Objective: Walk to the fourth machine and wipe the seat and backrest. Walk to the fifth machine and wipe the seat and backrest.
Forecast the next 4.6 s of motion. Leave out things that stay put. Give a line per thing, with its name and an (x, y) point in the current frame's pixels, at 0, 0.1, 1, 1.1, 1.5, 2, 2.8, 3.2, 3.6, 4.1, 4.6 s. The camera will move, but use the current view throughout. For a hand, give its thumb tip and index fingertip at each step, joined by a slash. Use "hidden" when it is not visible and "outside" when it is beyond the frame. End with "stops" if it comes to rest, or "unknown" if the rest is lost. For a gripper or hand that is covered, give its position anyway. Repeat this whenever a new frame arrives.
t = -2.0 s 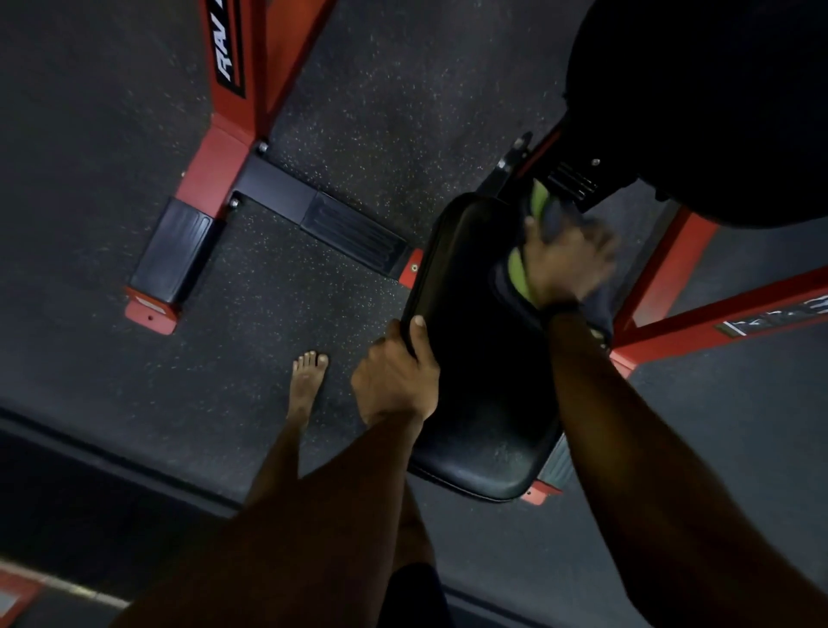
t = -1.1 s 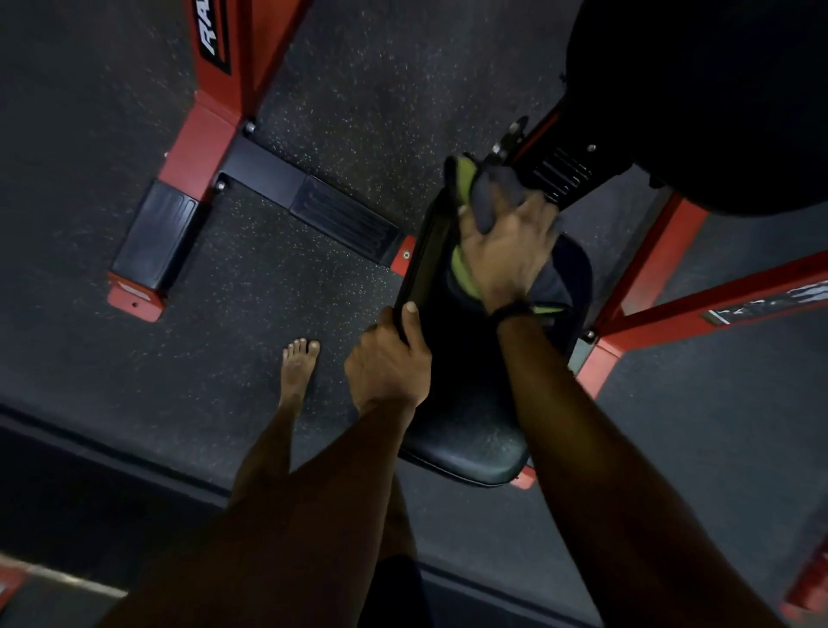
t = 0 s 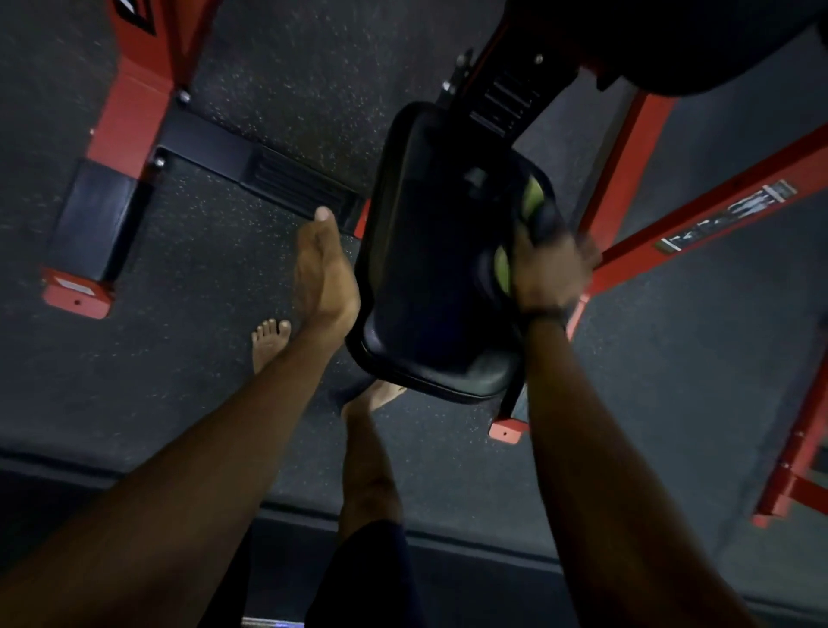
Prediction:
grey and green cleaning cloth: (530, 249) (491, 224) (518, 311) (520, 309) (543, 206) (546, 203) (511, 340) (414, 233) (436, 353) outside outside
left hand: (315, 208)/(320, 213) (330, 212)/(332, 220) (383, 208)/(377, 243) (383, 207)/(376, 241) (383, 208)/(377, 245) (387, 205)/(378, 243) (374, 213)/(362, 236) (259, 194)/(265, 230) (338, 271)/(320, 291) outside/(781, 430) outside
right hand: (524, 222)/(554, 231) (458, 202)/(494, 198) (504, 297)/(536, 275) (505, 292)/(536, 271) (535, 194)/(560, 187) (553, 170)/(564, 191) (504, 325)/(527, 317) (373, 198)/(400, 178) (397, 347)/(415, 296) outside outside

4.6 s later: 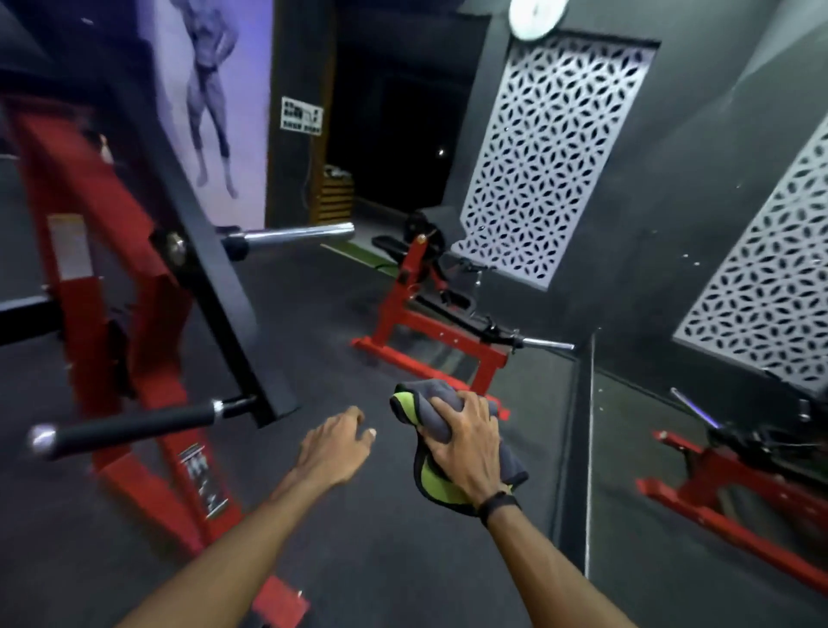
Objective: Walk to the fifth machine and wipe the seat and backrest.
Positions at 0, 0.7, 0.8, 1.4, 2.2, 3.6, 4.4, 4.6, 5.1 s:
grey and green cleaning cloth: (455, 440) (528, 284) (532, 266) (534, 233) (511, 211) (417, 193) (406, 196) (411, 198) (426, 186)
left hand: (372, 426)/(361, 416) (461, 249)/(452, 244) (466, 227)/(458, 222) (485, 211)/(478, 206) (467, 199)/(460, 194) (390, 186)/(385, 177) (385, 187)/(384, 183) (391, 192)/(390, 189) (411, 186)/(410, 185)
right hand: (426, 434)/(434, 418) (505, 276)/(509, 263) (509, 255)/(514, 243) (516, 219)/(522, 209) (499, 199)/(503, 192) (408, 186)/(412, 182) (398, 192)/(402, 189) (403, 194)/(408, 191) (421, 178)/(427, 179)

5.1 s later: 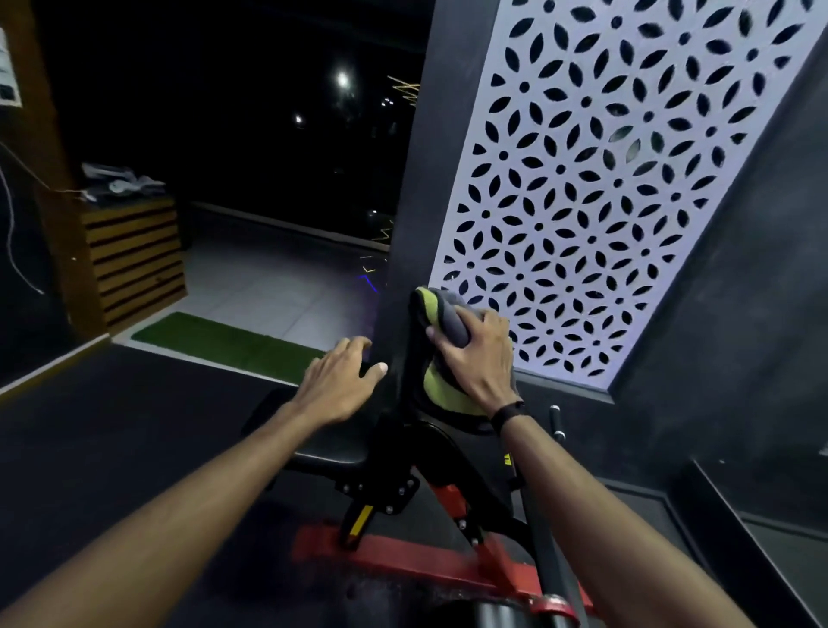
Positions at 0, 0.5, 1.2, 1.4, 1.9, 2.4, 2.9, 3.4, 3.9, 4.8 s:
grey and green cleaning cloth: (459, 356) (427, 396) (429, 408) (427, 398) (421, 405) (419, 399) (426, 414) (476, 433) (488, 452) (497, 482)
left hand: (384, 363)/(368, 343) (403, 353)/(394, 345) (402, 353)/(399, 348) (388, 355)/(385, 350) (383, 361)/(381, 357) (378, 349)/(376, 346) (393, 362)/(392, 356) (425, 364)/(423, 355) (457, 376)/(463, 360) (458, 381)/(470, 363)
right hand: (429, 326)/(446, 313) (391, 389)/(403, 365) (394, 405)/(406, 376) (395, 394)/(404, 367) (385, 416)/(393, 385) (388, 395)/(402, 370) (412, 390)/(441, 388) (468, 404)/(481, 427) (480, 431)/(488, 441) (491, 453)/(507, 467)

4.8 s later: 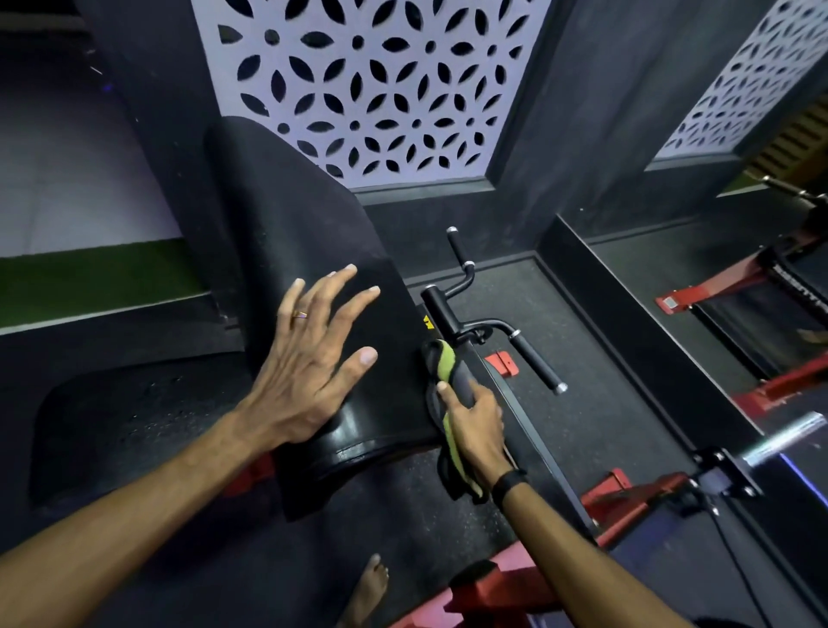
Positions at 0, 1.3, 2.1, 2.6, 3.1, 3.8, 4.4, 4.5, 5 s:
grey and green cleaning cloth: (457, 412) (432, 435) (364, 477) (397, 406) (439, 359) (417, 343) (439, 350) (439, 350) (433, 329)
left hand: (371, 345)/(375, 290) (392, 369)/(403, 326) (343, 416)/(396, 360) (345, 323)/(357, 259) (381, 314)/(396, 260) (363, 291)/(370, 239) (347, 253)/(361, 222) (347, 252)/(360, 223) (337, 193)/(333, 167)
right hand: (439, 383)/(457, 379) (441, 405)/(466, 410) (374, 452)/(422, 457) (388, 367)/(413, 373) (428, 333)/(439, 341) (397, 333)/(410, 313) (414, 317)/(432, 334) (414, 323)/(436, 330) (411, 297)/(422, 309)

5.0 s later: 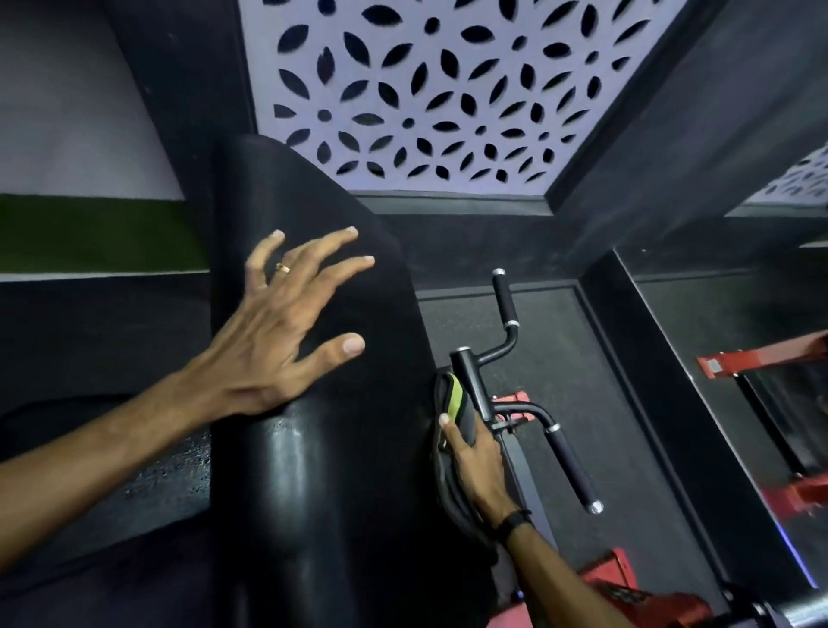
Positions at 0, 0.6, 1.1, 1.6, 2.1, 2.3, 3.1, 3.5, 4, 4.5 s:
grey and green cleaning cloth: (462, 451) (405, 275) (401, 270) (397, 249) (401, 276) (388, 225) (376, 216) (388, 299) (405, 407) (361, 238)
left hand: (369, 329)/(371, 262) (354, 292)/(338, 227) (320, 263)/(284, 213) (307, 257)/(262, 200) (322, 267)/(276, 217) (326, 268)/(288, 222) (304, 254)/(278, 224) (308, 258)/(281, 232) (294, 252)/(274, 225) (294, 249)/(255, 205)
right hand: (442, 411)/(450, 405) (395, 249)/(407, 252) (394, 256)/(411, 250) (392, 235)/(407, 240) (392, 256)/(410, 258) (380, 203)/(396, 215) (363, 194)/(378, 209) (376, 288)/(393, 291) (393, 412)/(399, 377) (342, 215)/(361, 212)

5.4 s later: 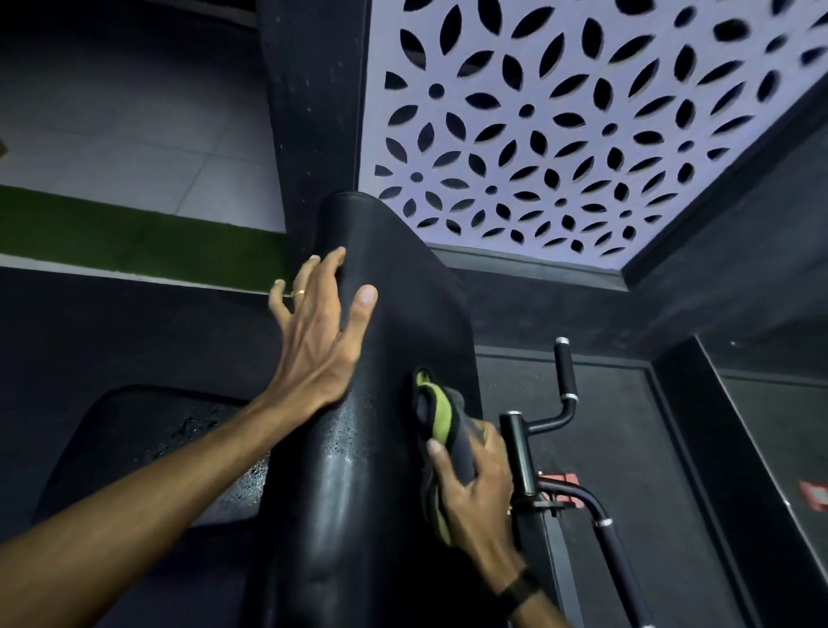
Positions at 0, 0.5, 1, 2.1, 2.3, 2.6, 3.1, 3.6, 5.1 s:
grey and green cleaning cloth: (446, 451) (398, 370) (403, 278) (467, 325) (410, 296) (375, 196) (369, 255) (358, 375) (366, 247)
left hand: (363, 286)/(343, 251) (331, 276)/(320, 242) (363, 285)/(348, 252) (347, 275)/(335, 238) (350, 277)/(336, 237) (324, 271)/(292, 237) (304, 269)/(279, 241) (248, 334)/(289, 320) (297, 256)/(306, 239)
right hand: (436, 438)/(443, 420) (357, 353)/(376, 331) (382, 249)/(398, 250) (459, 314)/(476, 320) (398, 280)/(417, 281) (331, 173)/(346, 167) (328, 247)/(338, 230) (321, 382)/(330, 336) (332, 219)/(336, 217)

